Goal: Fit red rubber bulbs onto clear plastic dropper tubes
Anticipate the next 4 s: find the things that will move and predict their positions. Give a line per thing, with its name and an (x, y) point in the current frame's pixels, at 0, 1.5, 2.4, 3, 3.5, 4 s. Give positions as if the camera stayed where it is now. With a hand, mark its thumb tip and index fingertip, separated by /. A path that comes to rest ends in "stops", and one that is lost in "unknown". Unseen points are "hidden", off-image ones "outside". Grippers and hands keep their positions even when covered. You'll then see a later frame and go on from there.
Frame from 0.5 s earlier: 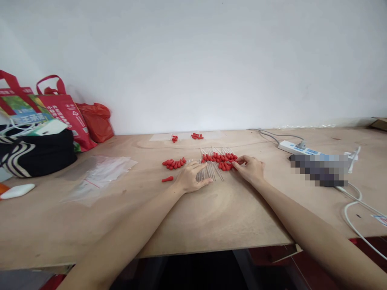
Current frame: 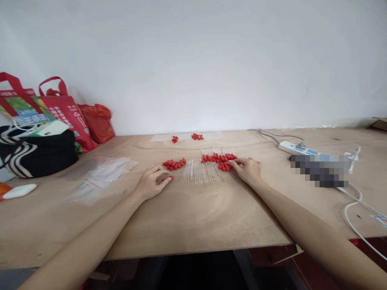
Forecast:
red rubber bulb: (169, 178) (162, 171) stops
red rubber bulb: hidden (206, 170) (228, 169) (234, 156) hidden hidden
clear dropper tube: hidden (194, 169) (174, 171) (183, 166) hidden hidden
left hand: (171, 177)/(171, 175) (191, 172)/(193, 164) (178, 171)/(178, 175) (181, 166)/(186, 162) (191, 172)/(193, 162) (193, 177)/(191, 164)
right hand: (231, 162)/(232, 164) (211, 172)/(208, 171) (225, 169)/(225, 172) (234, 160)/(234, 156) (232, 164)/(232, 164) (227, 160)/(231, 162)

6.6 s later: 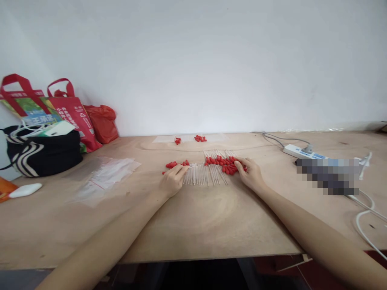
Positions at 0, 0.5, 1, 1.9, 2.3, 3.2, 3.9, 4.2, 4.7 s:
clear dropper tube: (187, 168) (200, 169) hidden hidden hidden hidden hidden hidden hidden
red rubber bulb: hidden hidden hidden (237, 156) (225, 165) (205, 185) (234, 164) (242, 161) hidden
clear dropper tube: hidden hidden hidden (230, 152) (211, 161) (196, 184) (186, 168) (193, 169) hidden
left hand: (184, 172)/(191, 167) (200, 169)/(204, 168) (212, 185)/(206, 175) (200, 191)/(194, 169) (193, 183)/(189, 167) (195, 181)/(195, 184) (182, 175)/(190, 167) (191, 170)/(198, 165) (205, 178)/(205, 170)
right hand: (236, 163)/(233, 160) (234, 166)/(235, 167) (231, 165)/(233, 166) (232, 155)/(232, 159) (221, 166)/(220, 167) (207, 185)/(208, 186) (233, 164)/(230, 162) (240, 161)/(242, 162) (231, 164)/(235, 165)

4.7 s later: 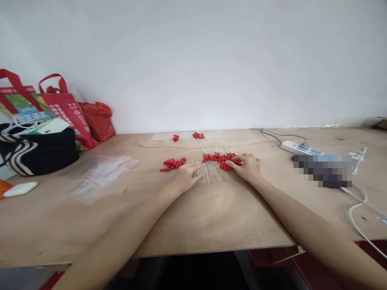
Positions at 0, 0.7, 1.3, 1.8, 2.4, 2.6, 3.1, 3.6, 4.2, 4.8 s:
red rubber bulb: hidden (240, 157) (208, 172) (206, 180) (228, 161) (235, 156) hidden hidden hidden hidden
clear dropper tube: hidden hidden (197, 173) (197, 180) (179, 170) (183, 164) (189, 168) hidden hidden hidden
red rubber bulb: hidden hidden hidden hidden hidden hidden hidden hidden (241, 154) (205, 176)
left hand: (203, 175)/(203, 166) (204, 183)/(197, 164) (198, 174)/(201, 168) (199, 178)/(200, 180) (178, 173)/(182, 169) (179, 170)/(185, 162) (189, 169)/(191, 163) (188, 167)/(188, 160) (186, 166)/(188, 162) (196, 174)/(199, 169)
right hand: (228, 161)/(232, 162) (236, 154)/(237, 157) (212, 173)/(209, 172) (208, 179)/(206, 179) (230, 163)/(227, 161) (234, 159)/(233, 157) (230, 160)/(233, 161) (243, 154)/(242, 157) (243, 154)/(243, 158) (209, 177)/(209, 177)

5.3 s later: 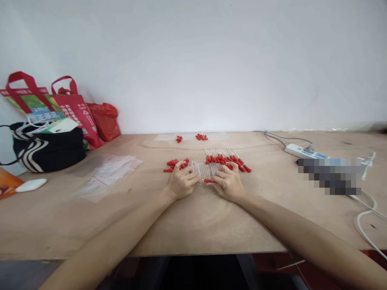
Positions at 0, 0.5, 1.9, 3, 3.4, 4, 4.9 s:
red rubber bulb: (208, 181) (226, 172) (243, 161) hidden hidden hidden hidden
clear dropper tube: (199, 180) (183, 173) hidden hidden hidden hidden hidden
red rubber bulb: hidden hidden hidden hidden hidden (240, 152) (210, 177)
clear dropper tube: hidden hidden hidden hidden hidden (232, 150) (201, 177)
left hand: (200, 178)/(199, 179) (188, 173)/(188, 175) (203, 179)/(201, 161) (214, 180)/(209, 165) (208, 190)/(210, 169) (199, 169)/(198, 156) (197, 176)/(199, 179)
right hand: (208, 182)/(210, 182) (223, 175)/(223, 177) (242, 160)/(245, 163) (241, 159)/(246, 165) (239, 159)/(245, 165) (237, 154)/(239, 157) (213, 177)/(213, 178)

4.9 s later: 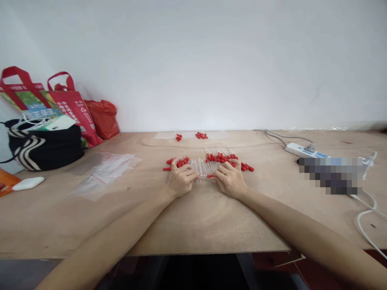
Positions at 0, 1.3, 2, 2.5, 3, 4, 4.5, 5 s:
clear dropper tube: (201, 176) (196, 164) hidden hidden hidden hidden hidden hidden
red rubber bulb: hidden hidden hidden (234, 151) (215, 173) (210, 181) (212, 181) (230, 165)
clear dropper tube: hidden hidden hidden hidden (204, 173) (201, 180) (201, 180) (189, 167)
left hand: (198, 175)/(199, 178) (196, 170)/(201, 158) (197, 182)/(199, 174) (196, 175)/(197, 162) (199, 173)/(204, 170) (200, 177)/(203, 180) (200, 177)/(203, 179) (189, 169)/(190, 168)
right hand: (213, 177)/(213, 177) (224, 162)/(228, 165) (230, 155)/(238, 160) (233, 151)/(234, 156) (214, 174)/(216, 174) (215, 181)/(213, 183) (216, 181)/(213, 182) (231, 166)/(228, 164)

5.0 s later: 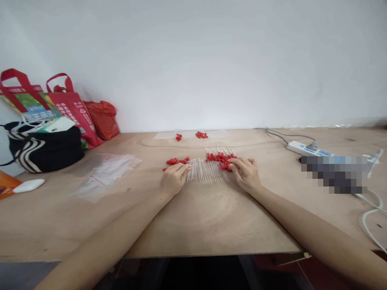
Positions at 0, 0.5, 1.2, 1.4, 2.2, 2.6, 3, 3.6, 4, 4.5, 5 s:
red rubber bulb: (230, 164) (241, 156) hidden hidden hidden hidden hidden hidden hidden hidden hidden
red rubber bulb: hidden hidden hidden hidden hidden (224, 160) (214, 174) (210, 180) (209, 183) (226, 171) (251, 153)
clear dropper tube: hidden hidden hidden hidden hidden (213, 156) (203, 174) (201, 179) (199, 182) (186, 177) (198, 160)
left hand: (189, 169)/(190, 168) (192, 162)/(197, 156) (206, 175)/(205, 159) (205, 178)/(203, 159) (203, 187)/(201, 162) (200, 172)/(198, 154) (197, 172)/(201, 174) (201, 178)/(202, 180) (198, 180)/(200, 183) (185, 177)/(186, 178) (194, 163)/(201, 158)
right hand: (232, 165)/(228, 164) (243, 156)/(245, 156) (247, 159)/(247, 162) (248, 157)/(247, 160) (237, 155)/(241, 160) (222, 158)/(225, 162) (210, 177)/(214, 175) (209, 180)/(211, 179) (210, 183)/(214, 184) (228, 174)/(224, 172) (252, 155)/(254, 155)

